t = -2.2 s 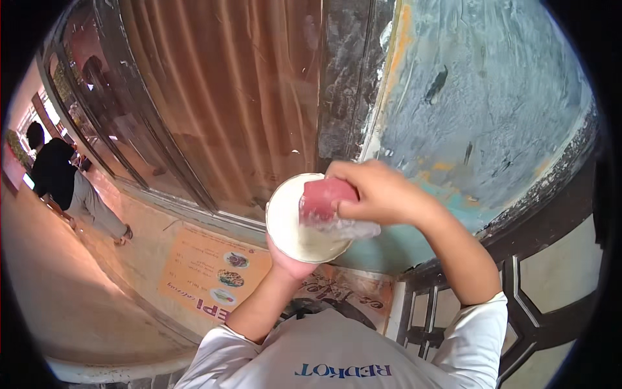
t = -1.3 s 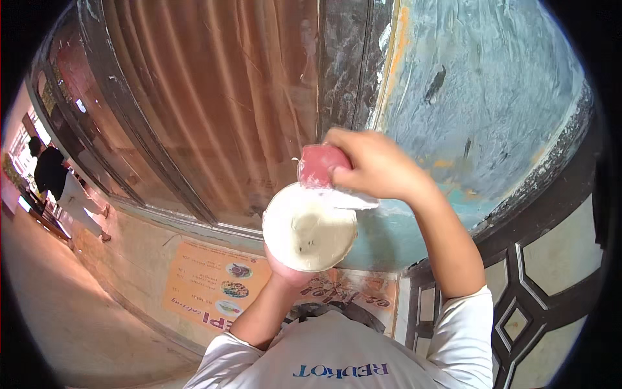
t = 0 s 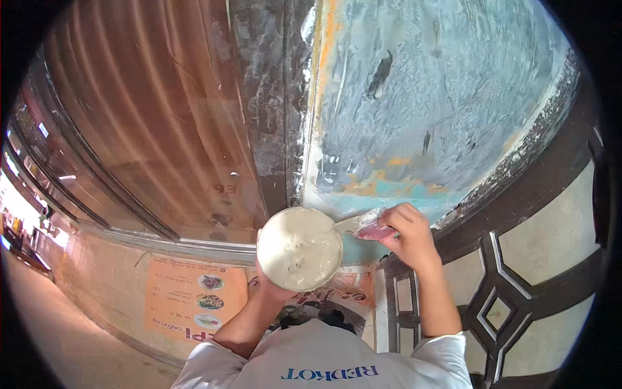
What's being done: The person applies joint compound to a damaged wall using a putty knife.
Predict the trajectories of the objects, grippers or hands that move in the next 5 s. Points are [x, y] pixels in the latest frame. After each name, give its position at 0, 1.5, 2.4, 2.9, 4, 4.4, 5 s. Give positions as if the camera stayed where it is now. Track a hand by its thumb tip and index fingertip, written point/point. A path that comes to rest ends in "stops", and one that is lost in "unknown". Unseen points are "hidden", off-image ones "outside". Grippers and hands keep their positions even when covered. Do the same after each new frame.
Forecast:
round white tub of joint compound: [299, 249] [276, 293] [241, 284] [236, 287] [243, 287] [250, 287] [275, 294]
red putty knife: [369, 227] [345, 187] [346, 187] [364, 185] [373, 185] [368, 199] [393, 194]
left hand: [259, 239]/[296, 225] [243, 290]/[267, 267] [206, 274]/[232, 258] [201, 281]/[226, 263] [214, 285]/[232, 265] [220, 285]/[238, 266] [244, 289]/[268, 268]
right hand: [379, 234]/[386, 225] [357, 197]/[353, 191] [353, 191]/[355, 187] [363, 188]/[365, 185] [383, 191]/[380, 187] [382, 199]/[380, 196] [392, 197]/[392, 191]

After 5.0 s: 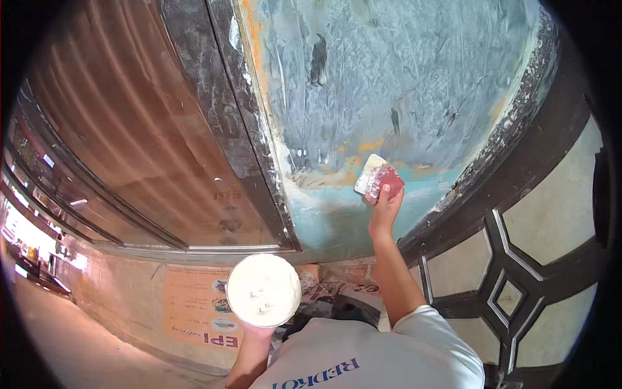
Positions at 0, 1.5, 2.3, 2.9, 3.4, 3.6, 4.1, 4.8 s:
round white tub of joint compound: [263, 290] [260, 284] [281, 270] [315, 267] [319, 265] [312, 266] [279, 274] [248, 259]
red putty knife: [379, 180] [333, 182] [321, 228] [344, 223] [347, 254] [335, 241] [268, 251] [290, 222]
left hand: [233, 286]/[255, 265] [224, 284]/[248, 259] [242, 268]/[271, 240] [281, 273]/[303, 245] [282, 269]/[309, 238] [270, 272]/[298, 237] [235, 270]/[261, 236] [208, 262]/[233, 232]
right hand: [378, 183]/[379, 177] [355, 180]/[352, 171] [333, 208]/[306, 192] [351, 210]/[323, 197] [353, 241]/[328, 226] [339, 234]/[314, 219] [275, 233]/[253, 216] [302, 214]/[301, 203]

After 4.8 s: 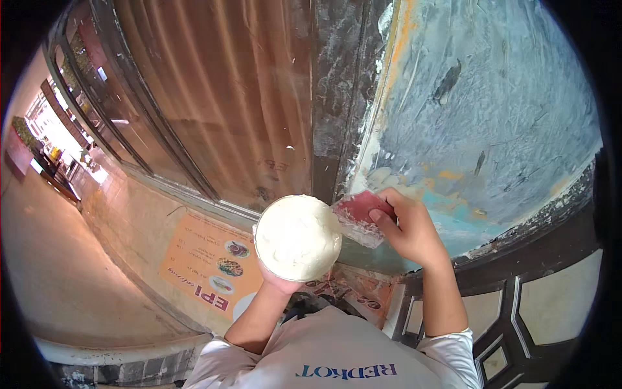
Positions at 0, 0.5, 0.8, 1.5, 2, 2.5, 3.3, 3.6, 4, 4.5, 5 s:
round white tub of joint compound: [298, 238] [320, 241] [312, 247] [281, 240] [277, 232] [272, 230] [273, 233] [274, 235] stops
red putty knife: [362, 218] [381, 232] [392, 216] [377, 180] [405, 181] [391, 181] [386, 188] [383, 186] [381, 198] [422, 203] [443, 213]
left hand: [255, 227]/[293, 206] [286, 231]/[316, 215] [280, 236]/[310, 218] [249, 231]/[277, 216] [245, 224]/[276, 209] [238, 224]/[271, 209] [238, 226]/[271, 213] [239, 228]/[271, 213] [237, 234]/[269, 215] [244, 227]/[278, 215] [241, 237]/[273, 219]
right hand: [376, 215]/[377, 204] [400, 235]/[398, 227] [399, 220]/[399, 214] [393, 194]/[394, 188] [413, 189]/[416, 185] [409, 185]/[414, 184] [401, 196]/[409, 191] [406, 189]/[409, 187] [399, 200]/[405, 195] [415, 205]/[421, 201] [447, 219]/[450, 217]

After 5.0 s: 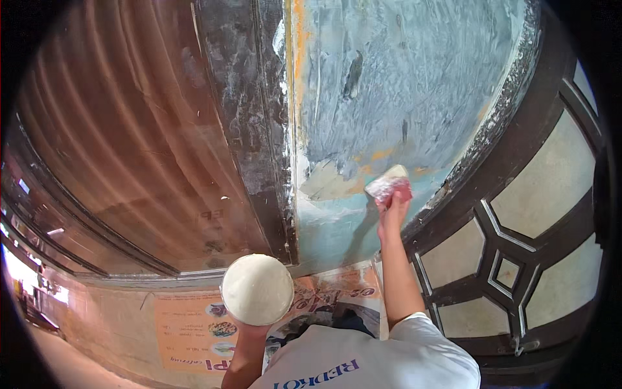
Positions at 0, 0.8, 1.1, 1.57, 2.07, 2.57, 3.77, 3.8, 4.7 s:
round white tub of joint compound: [258, 290] [273, 293] [290, 296] [301, 302] [314, 290] [328, 278] [277, 288] [275, 288] hidden
red putty knife: [389, 187] [398, 168] [386, 163] [377, 176] [380, 212] [356, 221] [328, 186] [328, 183] [367, 166]
left hand: [226, 304]/[244, 272] [239, 295]/[258, 272] [252, 299]/[276, 271] [269, 309]/[284, 279] unknown
right hand: [395, 191]/[397, 187] [406, 173]/[403, 170] [384, 169]/[383, 165] [392, 175]/[390, 169] [387, 205]/[382, 193] [357, 211]/[334, 195] [341, 184]/[344, 178] [344, 178]/[347, 172] [365, 170]/[364, 169]

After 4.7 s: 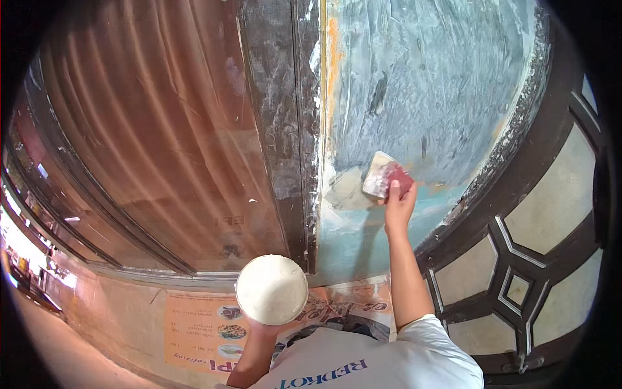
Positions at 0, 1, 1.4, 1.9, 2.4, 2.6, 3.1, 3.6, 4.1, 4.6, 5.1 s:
round white tub of joint compound: hidden [282, 291] [285, 292] [290, 291] [289, 292] [287, 295] [285, 297] [297, 291] [311, 283] [329, 293] [353, 286]
red putty knife: [387, 178] [394, 173] [401, 186] [364, 209] [374, 213] [397, 212] [367, 219] [374, 262] [378, 264] [399, 229] [390, 241]
right hand: [385, 181]/[384, 181] [394, 176]/[392, 175] [402, 190]/[402, 185] [382, 204]/[384, 200] [383, 212]/[388, 205] [403, 213]/[402, 211] [384, 215]/[385, 211] [382, 254]/[385, 250] [382, 259]/[383, 256] [405, 225]/[403, 221] [400, 243]/[398, 236]

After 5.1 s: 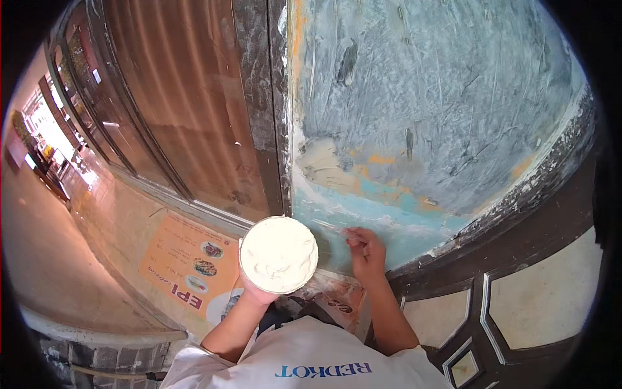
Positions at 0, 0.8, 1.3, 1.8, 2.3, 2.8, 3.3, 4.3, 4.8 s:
round white tub of joint compound: [279, 255] [264, 251] [255, 248] [255, 241] [244, 228] [226, 227] [238, 228] [247, 268] [238, 272]
red putty knife: [340, 231] [333, 232] [325, 217] [342, 220] [314, 226] [264, 212] [291, 217] [347, 219] [355, 216]
right hand: [350, 239]/[351, 231] [337, 223]/[339, 210] [330, 204]/[330, 189] [351, 214]/[354, 203] [328, 216]/[327, 206] [274, 200]/[268, 187] [304, 217]/[310, 206] [351, 219]/[352, 217] [357, 215]/[357, 213]

